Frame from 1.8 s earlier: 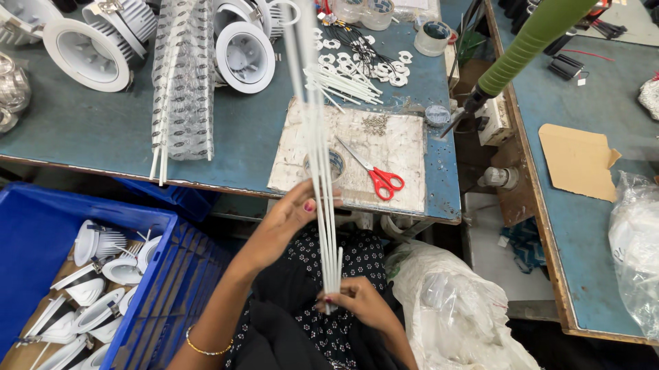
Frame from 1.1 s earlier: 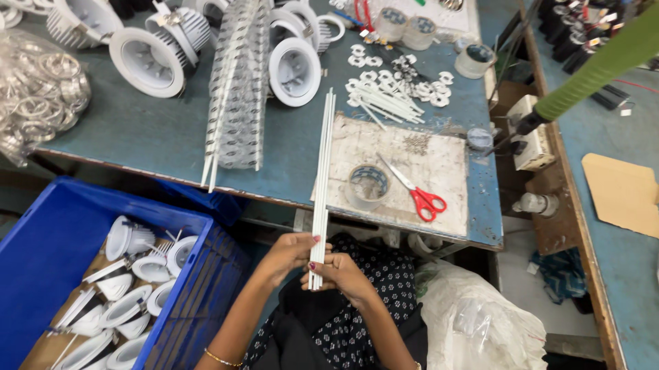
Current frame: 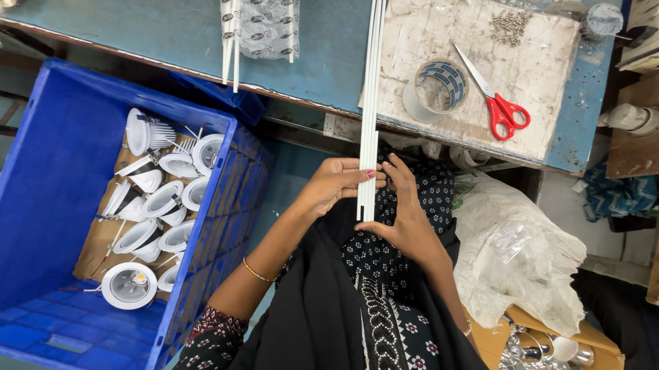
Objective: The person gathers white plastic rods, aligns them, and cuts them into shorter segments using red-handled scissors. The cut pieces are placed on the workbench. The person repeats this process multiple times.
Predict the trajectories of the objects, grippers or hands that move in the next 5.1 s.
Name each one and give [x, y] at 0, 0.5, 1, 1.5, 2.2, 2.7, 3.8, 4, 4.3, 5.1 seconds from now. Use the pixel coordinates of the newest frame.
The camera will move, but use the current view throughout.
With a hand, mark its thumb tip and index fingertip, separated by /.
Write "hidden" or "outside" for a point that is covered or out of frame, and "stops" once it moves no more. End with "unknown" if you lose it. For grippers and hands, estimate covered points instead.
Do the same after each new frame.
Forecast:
bundle of long white plastic rods: [371, 98] [370, 97] [370, 100] [370, 104] [371, 105] [371, 83] [367, 117] [366, 110] [361, 107] [372, 114]
left hand: [369, 171]/[378, 167] [370, 177]/[379, 173] [371, 183]/[379, 177] [370, 188]/[378, 180] [370, 189]/[378, 182] [368, 189]/[376, 183] [345, 222]/[351, 216] [342, 221]/[347, 215] [336, 219]/[341, 214] [350, 192]/[357, 191]
right hand: [356, 229]/[386, 162] [356, 222]/[385, 159] [356, 220]/[382, 157] [354, 225]/[377, 161] [353, 224]/[379, 162] [354, 221]/[378, 158] [354, 173]/[350, 176] [351, 169]/[347, 171] [343, 169]/[340, 170] [348, 174]/[346, 178]

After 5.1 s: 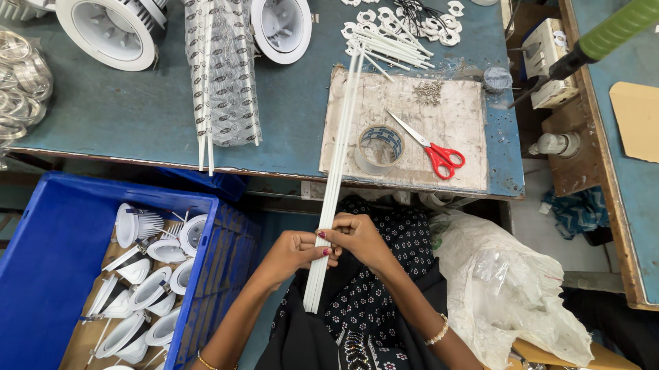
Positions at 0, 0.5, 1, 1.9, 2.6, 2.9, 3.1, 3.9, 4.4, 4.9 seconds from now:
bundle of long white plastic rods: [336, 177] [359, 145] [358, 142] [404, 165] stops
red-handled scissors: [431, 149] [431, 149] [431, 149] [442, 208] [375, 223] [367, 200] [367, 199] [368, 208] stops
left hand: [328, 249]/[335, 247] [322, 238]/[329, 237] [315, 235]/[321, 234] [338, 183]/[341, 184] stops
right hand: [324, 233]/[322, 237] [408, 173]/[418, 146] [391, 150]/[397, 134] [441, 232]/[447, 230] [374, 243]/[365, 243] [365, 220]/[359, 222] [365, 220]/[360, 220] [366, 223]/[366, 234] [366, 229]/[367, 240] [365, 222]/[365, 233]

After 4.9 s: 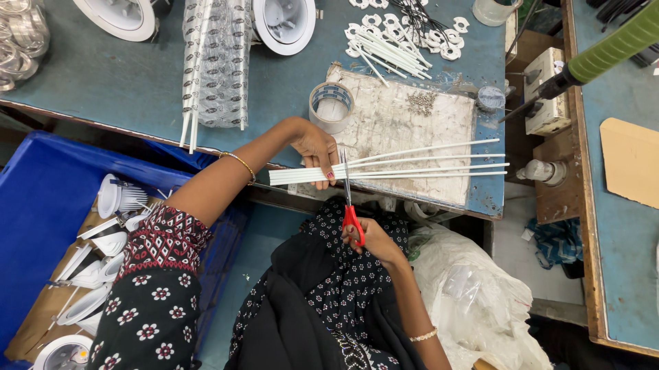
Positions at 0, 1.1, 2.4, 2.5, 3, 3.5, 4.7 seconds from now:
bundle of long white plastic rods: [389, 166] [402, 166] [428, 159] [428, 159] [428, 159] [428, 159] [414, 148]
red-handled scissors: [349, 208] [352, 230] [380, 218] [381, 218] [382, 219] [382, 217] [408, 239]
bunch of short white rod pieces: hidden hidden [316, 179] [318, 178] [417, 47] [397, 50] [397, 50]
left hand: [329, 178]/[332, 182] [329, 179]/[332, 183] [331, 181]/[335, 186] [332, 182]/[336, 186] [404, 67]/[407, 60] [413, 56]/[424, 53] [375, 157]/[385, 147]
right hand: [347, 224]/[345, 235] [349, 250]/[350, 260] [382, 245]/[404, 237] [383, 245]/[405, 237] [384, 248]/[404, 240] [383, 245]/[406, 236] [403, 267]/[423, 262]

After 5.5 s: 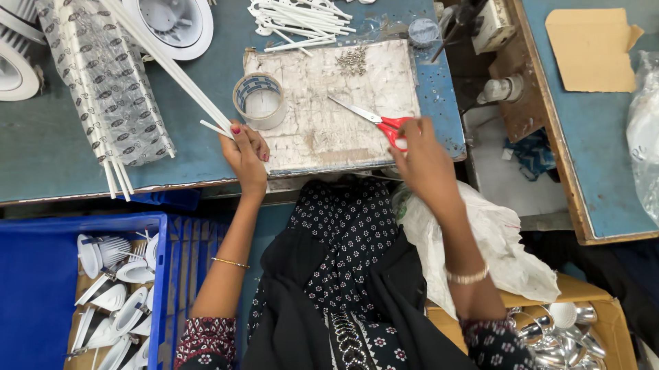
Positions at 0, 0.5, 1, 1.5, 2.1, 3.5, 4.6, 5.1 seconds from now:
bundle of long white plastic rods: [185, 82] [210, 51] [240, 51] [382, 102] [340, 17] [324, 45] [331, 41] [325, 56]
single white plastic rod: hidden hidden [376, 176] [493, 190] hidden hidden hidden hidden
left hand: [236, 127]/[246, 133] [263, 136]/[268, 137] [273, 134]/[273, 131] [349, 183]/[357, 183] [322, 95]/[322, 83] [312, 116]/[321, 112] [320, 122]/[325, 117] [323, 126]/[326, 120]
right hand: [387, 156]/[397, 142] [350, 168]/[355, 157] [357, 176]/[361, 171] [481, 189]/[495, 182] [330, 76]/[345, 47] [312, 101]/[307, 88] [318, 105]/[314, 96] [314, 115]/[307, 105]

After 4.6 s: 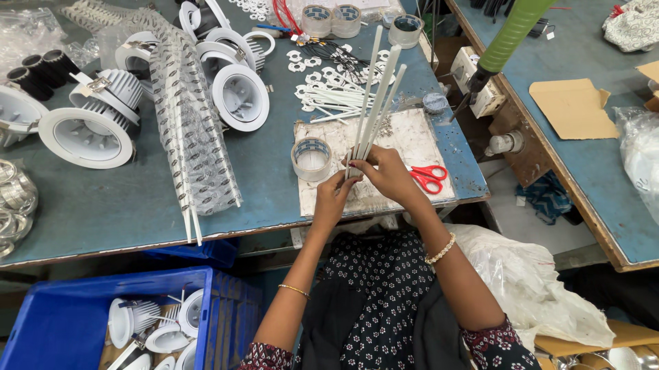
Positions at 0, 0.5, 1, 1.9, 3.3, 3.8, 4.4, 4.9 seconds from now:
bundle of long white plastic rods: [371, 113] [364, 124] [365, 114] [386, 117] [365, 116] [376, 116] [360, 116] [367, 123]
left hand: [354, 179]/[358, 174] [355, 183]/[357, 178] [360, 185]/[355, 169] [363, 189]/[350, 154] [353, 183]/[354, 163] [351, 183]/[354, 165] [352, 181]/[353, 167] [363, 167]/[368, 158]
right hand: [354, 163]/[350, 157] [351, 172]/[344, 164] [354, 169]/[349, 164] [358, 179]/[353, 173] [355, 180]/[351, 173] [357, 182]/[353, 175] [355, 185]/[351, 179] [356, 186]/[351, 183]

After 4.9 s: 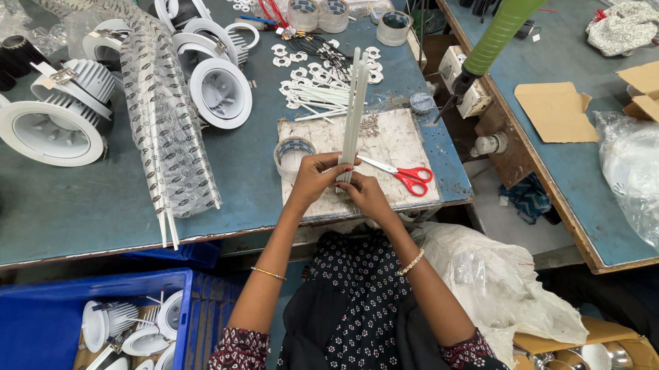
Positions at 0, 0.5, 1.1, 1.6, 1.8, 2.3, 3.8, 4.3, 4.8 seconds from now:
bundle of long white plastic rods: [353, 121] [359, 113] [356, 112] [349, 112] [349, 113] [349, 113] [345, 115] [336, 110] [343, 95]
left hand: [348, 167]/[354, 158] [352, 166]/[357, 154] [352, 165]/[356, 157] [350, 165]/[355, 157] [349, 164]/[355, 155] [349, 164]/[355, 159] [346, 170]/[353, 164] [343, 166]/[348, 159] [337, 159]/[342, 155]
right hand: [341, 185]/[337, 182] [342, 184]/[337, 182] [340, 183]/[337, 182] [338, 183]/[335, 183] [339, 183]/[335, 183] [338, 183]/[335, 183] [336, 183]/[334, 184] [336, 182]/[333, 175] [401, 188]/[403, 178]

